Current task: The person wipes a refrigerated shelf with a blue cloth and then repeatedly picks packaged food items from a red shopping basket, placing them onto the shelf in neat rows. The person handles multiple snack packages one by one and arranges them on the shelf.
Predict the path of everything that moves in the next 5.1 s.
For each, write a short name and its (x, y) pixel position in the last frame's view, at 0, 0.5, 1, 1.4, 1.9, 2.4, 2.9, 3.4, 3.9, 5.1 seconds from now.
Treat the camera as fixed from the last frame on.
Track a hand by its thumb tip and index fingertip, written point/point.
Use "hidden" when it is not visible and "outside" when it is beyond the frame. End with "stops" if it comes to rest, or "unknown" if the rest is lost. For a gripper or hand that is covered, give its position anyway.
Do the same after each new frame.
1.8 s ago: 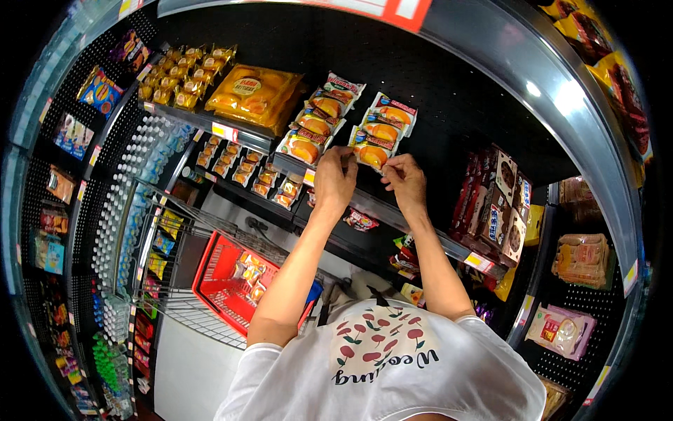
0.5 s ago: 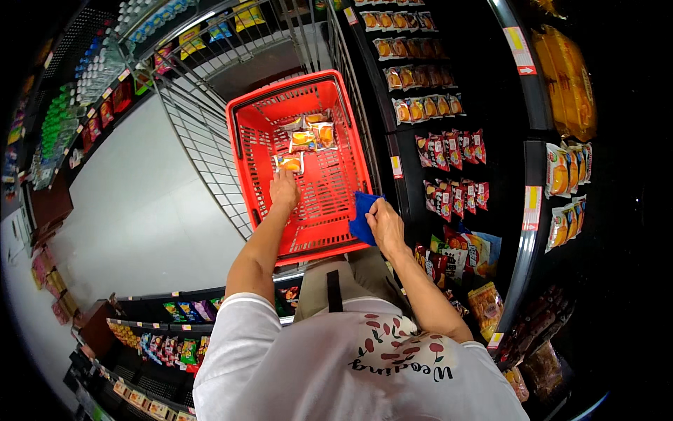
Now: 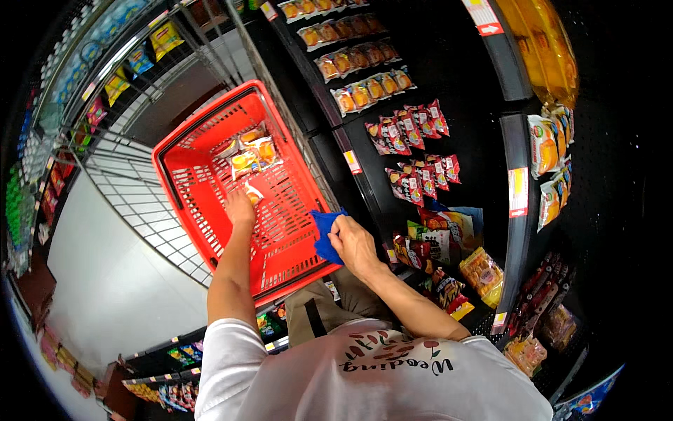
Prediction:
wrapped yellow cake packet: (251, 193) (276, 225) (372, 235) (473, 248) (531, 226) (527, 202) (526, 204) (524, 202) (526, 200) (534, 195)
left hand: (252, 202)/(241, 192) (280, 228)/(277, 227) (367, 257)/(366, 216) (451, 259)/(446, 224) (525, 210)/(520, 201) (526, 181)/(523, 173) (527, 184)/(526, 181) (527, 183)/(527, 177) (523, 201)/(532, 191) (510, 236)/(542, 227)
right hand: (333, 235)/(338, 230) (326, 232)/(332, 226) (376, 231)/(368, 218) (483, 255)/(476, 236) (525, 240)/(527, 234) (520, 219)/(524, 217) (520, 219)/(518, 219) (519, 218)/(516, 218) (527, 229)/(530, 224) (547, 211)/(548, 197)

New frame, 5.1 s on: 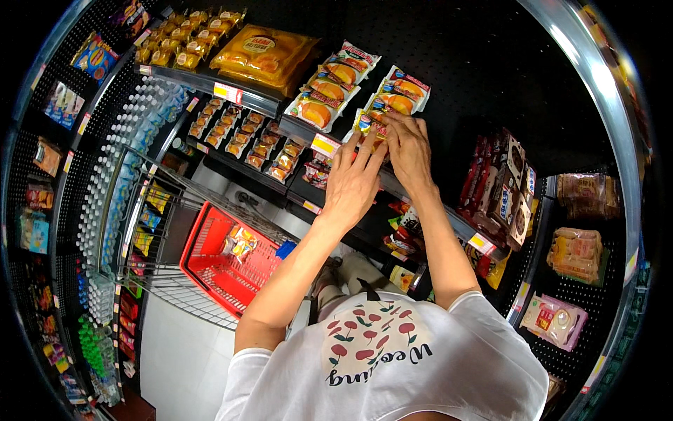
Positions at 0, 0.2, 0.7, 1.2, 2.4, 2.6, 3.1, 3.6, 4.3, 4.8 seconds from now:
wrapped yellow cake packet: (247, 243) (247, 243) (247, 243) (247, 243) (261, 237) (270, 246) (265, 266) (279, 260) (337, 197) (358, 179)
left hand: (371, 176)/(384, 147) (372, 175)/(383, 146) (369, 172)/(379, 146) (307, 241)/(299, 227) (256, 238)/(247, 229) (266, 247)/(261, 243) (265, 266)/(265, 265) (284, 266)/(276, 256) (319, 219)/(303, 193) (335, 194)/(327, 191)
right hand: (391, 128)/(388, 118) (391, 129)/(388, 118) (391, 131)/(388, 120) (321, 219)/(313, 206) (294, 257)/(292, 237) (294, 257)/(292, 239) (292, 258)/(292, 238) (278, 254)/(274, 238) (352, 187)/(349, 185) (384, 179)/(378, 179)

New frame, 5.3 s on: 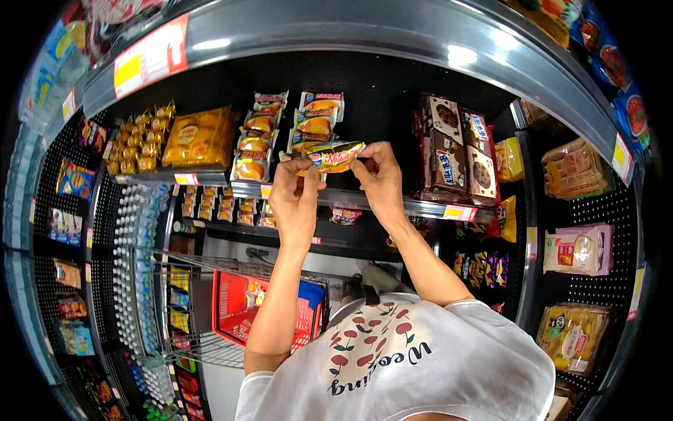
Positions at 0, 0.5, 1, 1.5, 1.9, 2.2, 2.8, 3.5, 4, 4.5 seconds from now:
wrapped yellow cake packet: (335, 157) (363, 122) (373, 119) hidden hidden hidden (377, 110) stops
left hand: (315, 169)/(310, 168) (348, 132)/(344, 124) (364, 120)/(359, 112) (368, 114)/(364, 109) (370, 118)/(366, 111) (368, 129)/(365, 115) (285, 259)/(285, 254) (284, 308)/(279, 307) (268, 299)/(261, 298) (257, 297)/(254, 301)
right hand: (352, 162)/(363, 157) (374, 139)/(377, 131) (380, 131)/(385, 119) (382, 125)/(386, 118) (385, 123)/(390, 115) (382, 130)/(388, 116) (295, 257)/(286, 246) (299, 295)/(289, 273) (301, 291)/(291, 276) (304, 294)/(292, 277)

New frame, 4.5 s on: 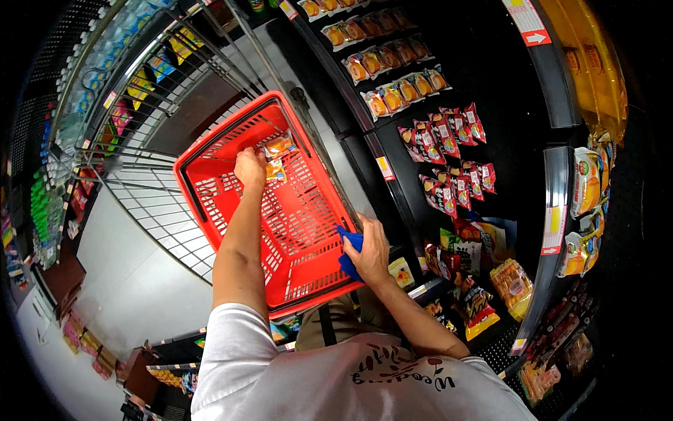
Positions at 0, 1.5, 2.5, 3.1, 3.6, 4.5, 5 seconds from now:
wrapped yellow cake packet: (259, 154) (443, 256) (574, 303) (585, 278) (579, 265) (581, 267) (582, 274)
left hand: (261, 155)/(253, 157) (388, 278)/(392, 272) (549, 296)/(557, 285) (575, 277)/(581, 266) (570, 256)/(575, 248) (574, 263)/(580, 254) (504, 297)/(511, 287)
right hand: (348, 239)/(359, 212) (454, 225)/(431, 202) (552, 300)/(563, 290) (564, 281)/(570, 277) (562, 274)/(568, 270) (564, 276)/(574, 275) (543, 295)/(542, 280)

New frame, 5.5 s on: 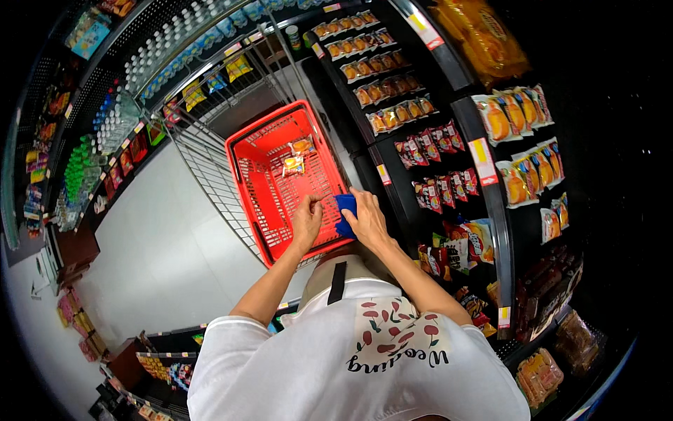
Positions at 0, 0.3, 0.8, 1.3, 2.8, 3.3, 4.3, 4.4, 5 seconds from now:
wrapped yellow cake packet: (302, 145) (302, 145) (302, 145) (304, 145) (329, 160) (425, 193) (544, 236) (543, 235) (538, 230)
left hand: (319, 203)/(320, 199) (309, 194)/(308, 189) (301, 175)/(294, 166) (307, 157)/(301, 149) (303, 155)/(315, 154) (390, 188)/(389, 177) (527, 225)/(533, 216) stops
right hand: (347, 211)/(355, 188) (343, 203)/(356, 182) (345, 204)/(354, 188) (345, 206)/(354, 190) (347, 191)/(358, 176) (420, 214)/(436, 203) (517, 248)/(532, 244) (516, 247)/(531, 243) (514, 243)/(529, 242)

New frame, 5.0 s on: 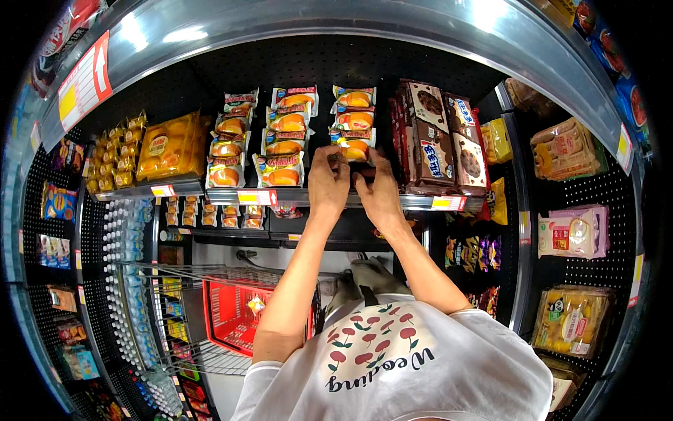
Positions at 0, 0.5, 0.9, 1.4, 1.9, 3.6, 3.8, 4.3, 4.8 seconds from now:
wrapped yellow cake packet: (257, 305) (257, 305) (257, 305) (257, 305) (257, 305) (284, 318) (268, 317) (269, 276) (316, 221)
left hand: (343, 159)/(337, 150) (345, 163)/(339, 151) (346, 167)/(339, 154) (304, 268)/(306, 268) (284, 311)/(281, 312) (286, 313)/(291, 316) (267, 318)/(275, 316) (268, 281)/(267, 276) (304, 234)/(296, 228)
right hand: (359, 176)/(372, 151) (357, 179)/(370, 148) (361, 181)/(369, 148) (302, 237)/(292, 230) (285, 298)/(271, 277) (289, 295)/(281, 281) (283, 293)/(274, 275) (296, 276)/(295, 265) (341, 230)/(350, 211)

